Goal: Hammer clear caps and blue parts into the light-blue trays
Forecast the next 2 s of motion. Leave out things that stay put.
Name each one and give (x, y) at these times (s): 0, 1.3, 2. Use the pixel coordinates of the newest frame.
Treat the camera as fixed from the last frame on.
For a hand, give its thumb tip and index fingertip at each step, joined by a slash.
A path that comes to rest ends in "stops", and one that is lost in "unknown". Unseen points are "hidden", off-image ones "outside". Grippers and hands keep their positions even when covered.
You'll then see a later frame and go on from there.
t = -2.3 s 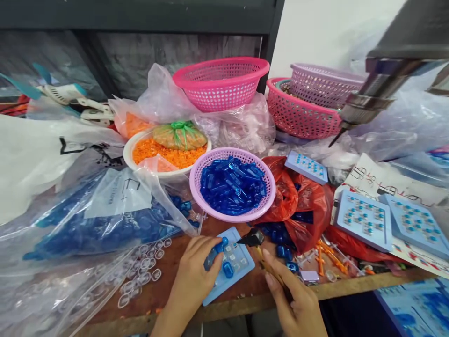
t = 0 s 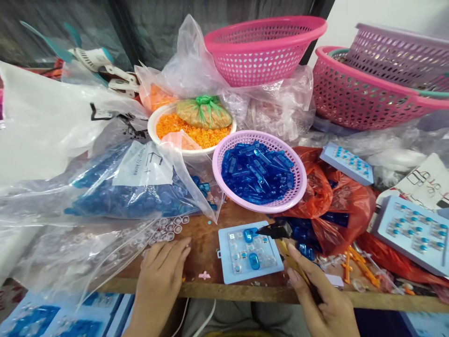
translucent blue plastic part: hidden (267, 176) (242, 229)
left hand: (186, 252)/(192, 244) (263, 185)/(270, 174) (252, 239)/(257, 226)
right hand: (294, 272)/(287, 248) (298, 269)/(293, 246) (299, 272)/(298, 246)

